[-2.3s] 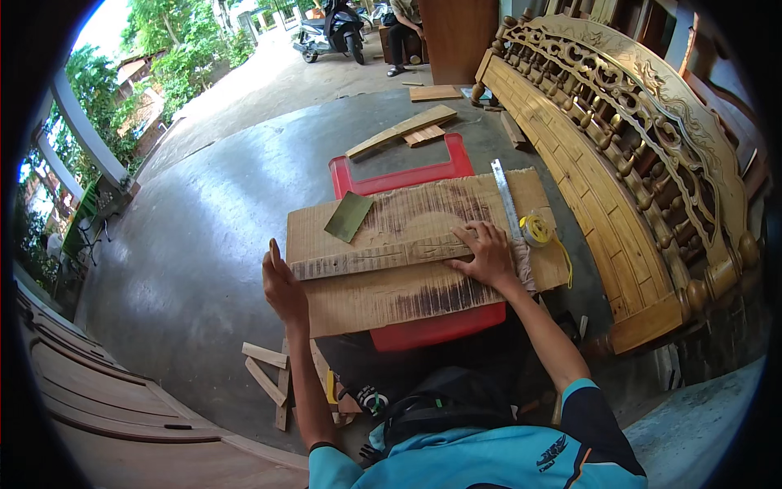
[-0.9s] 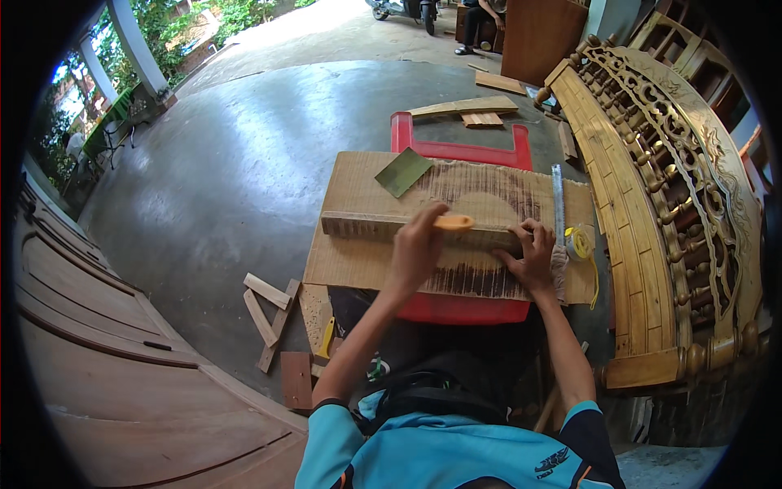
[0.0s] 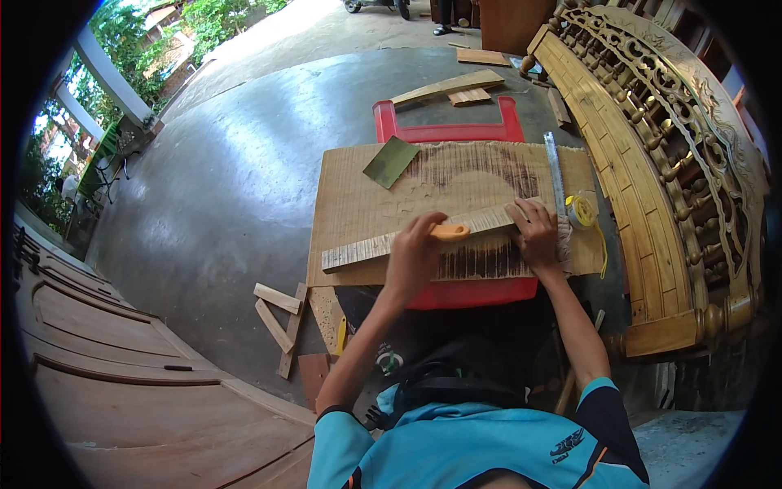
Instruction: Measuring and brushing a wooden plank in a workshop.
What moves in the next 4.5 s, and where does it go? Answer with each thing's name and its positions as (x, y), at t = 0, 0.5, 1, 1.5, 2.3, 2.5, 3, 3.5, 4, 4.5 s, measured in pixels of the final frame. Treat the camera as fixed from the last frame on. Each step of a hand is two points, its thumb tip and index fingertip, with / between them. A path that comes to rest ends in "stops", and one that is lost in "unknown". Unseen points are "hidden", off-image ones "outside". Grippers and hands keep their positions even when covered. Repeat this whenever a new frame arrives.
long wooden plank with dark saw marks: (437, 233) (434, 230) (416, 237) (420, 243) (441, 232) (439, 235) (434, 239) stops
paintbrush with orange handle: (440, 232) (311, 207) (463, 195) (462, 201) (551, 181) (528, 193) (490, 214) (381, 273) (317, 293) (322, 297)
left hand: (434, 235)/(439, 217) (320, 217)/(313, 214) (478, 204)/(475, 193) (476, 216)/(477, 205) (367, 277)/(356, 246) (367, 276)/(355, 246) (363, 275)/(356, 245) (365, 274)/(358, 244) (334, 275)/(329, 253) (332, 276)/(324, 254)
right hand: (516, 230)/(510, 206) (513, 226)/(507, 209) (492, 239)/(506, 206) (495, 238)/(490, 199) (538, 185)/(536, 171) (512, 201)/(511, 191) (476, 221)/(474, 212) (390, 266)/(377, 252) (322, 289)/(313, 279) (324, 284)/(313, 282)

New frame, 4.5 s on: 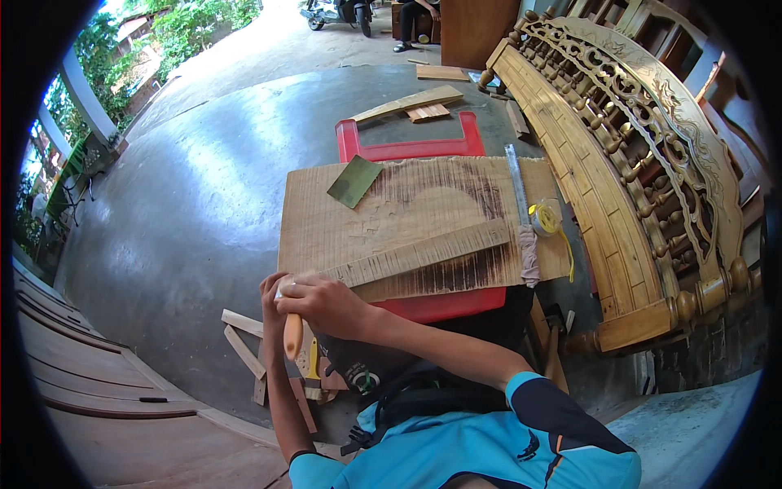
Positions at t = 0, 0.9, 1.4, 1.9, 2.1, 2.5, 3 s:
long wooden plank with dark saw marks: (401, 260) (404, 258) (386, 260) (303, 231) (313, 211) (318, 202) (332, 190)
paintbrush with orange handle: (293, 320) (372, 290) (533, 257) (449, 277) (469, 264) (452, 261) (435, 332)
left hand: (300, 299)/(291, 277) (311, 304)/(296, 279) (302, 299)/(282, 269) (133, 193)/(143, 152) (127, 161)/(170, 108) (129, 153)/(190, 88) (134, 133)/(213, 62)
right hand: (295, 308)/(284, 306) (372, 300)/(369, 301) (521, 263)/(517, 263) (437, 281)/(434, 274) (445, 276)/(444, 272) (428, 269)/(431, 263) (407, 353)/(406, 343)

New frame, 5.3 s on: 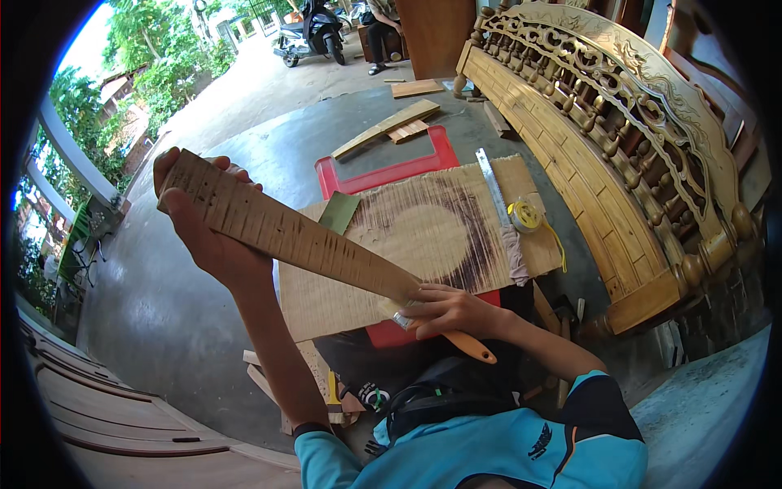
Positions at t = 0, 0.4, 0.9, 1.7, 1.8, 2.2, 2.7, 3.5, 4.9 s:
long wooden plank with dark saw marks: (293, 238) (290, 241) (287, 244) (283, 242) (284, 238) (284, 232) (280, 238) (243, 199) (255, 206)
paintbrush with orange handle: (440, 330) (447, 326) (469, 257) (459, 316) (464, 310) (444, 297) (402, 275) (349, 286) (365, 294)
right hand: (428, 335)/(423, 333) (443, 333)/(434, 335) (454, 271)/(447, 267) (449, 326)/(447, 324) (450, 319)/(450, 316) (433, 314)/(428, 309) (390, 280)/(388, 270) (352, 320)/(359, 305) (379, 331)/(381, 326)

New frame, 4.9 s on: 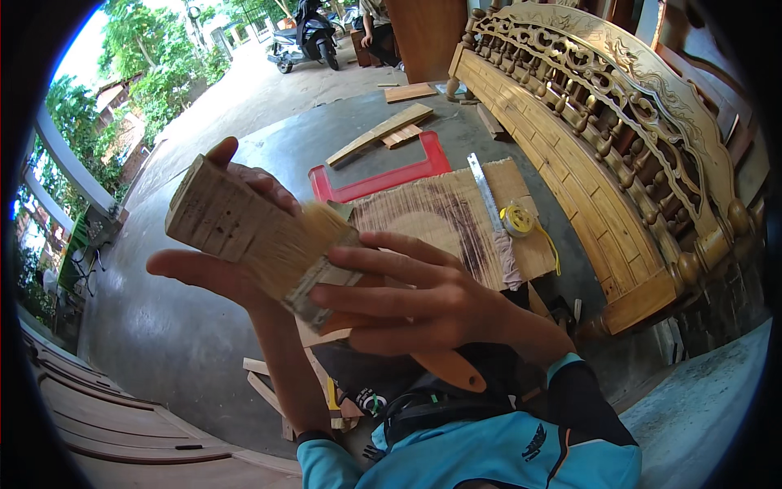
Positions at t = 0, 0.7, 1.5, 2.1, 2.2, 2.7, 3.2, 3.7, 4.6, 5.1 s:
long wooden plank with dark saw marks: (244, 225) (297, 256) (327, 223) (241, 346) (249, 340) (256, 350) (251, 299) (319, 246) stops
paintbrush with orange handle: (354, 306) (447, 329) (388, 245) (323, 310) (314, 352) (289, 353) (351, 358) (429, 294) (439, 292) (412, 279)
green sandpaper sheet: hidden hidden (317, 222) (252, 334) (258, 329) (267, 343) (262, 301) (314, 228) stops
left hand: (146, 262)/(220, 146) (374, 263)/(361, 246) (336, 246)/(312, 244) (268, 352)/(267, 348) (276, 348)/(277, 342) (282, 364)/(283, 357) (267, 327)/(243, 304) (329, 262)/(305, 237) (333, 260)/(310, 239) (334, 260)/(312, 238)
right hand: (369, 340)/(370, 336) (447, 338)/(431, 335) (387, 241)/(380, 233) (331, 308)/(320, 308) (315, 338)/(301, 339) (297, 352)/(288, 351) (362, 345)/(355, 344) (433, 290)/(425, 291) (442, 269)/(433, 270) (419, 287)/(407, 284)

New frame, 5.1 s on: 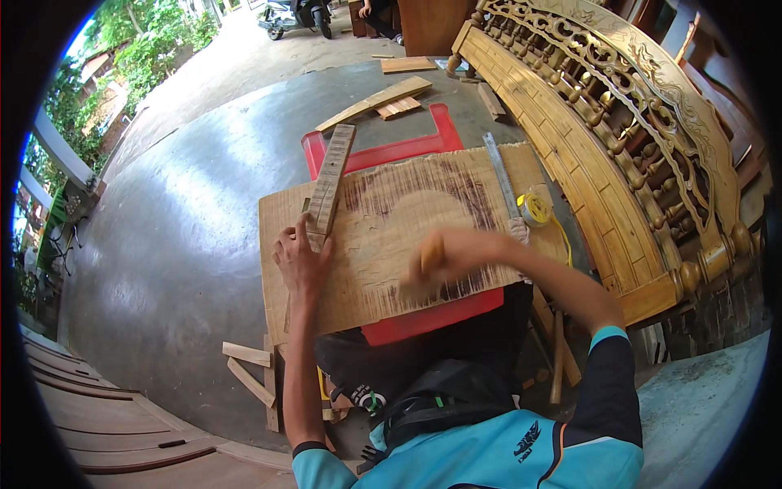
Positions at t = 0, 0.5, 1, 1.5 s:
paintbrush with orange handle: (424, 267) (398, 354) (387, 385) (390, 268)
green sandpaper sheet: (307, 208) (332, 212) stops
right hand: (432, 275)/(418, 272) (415, 348)/(407, 346) (402, 371)/(384, 373) (395, 275)/(386, 266)

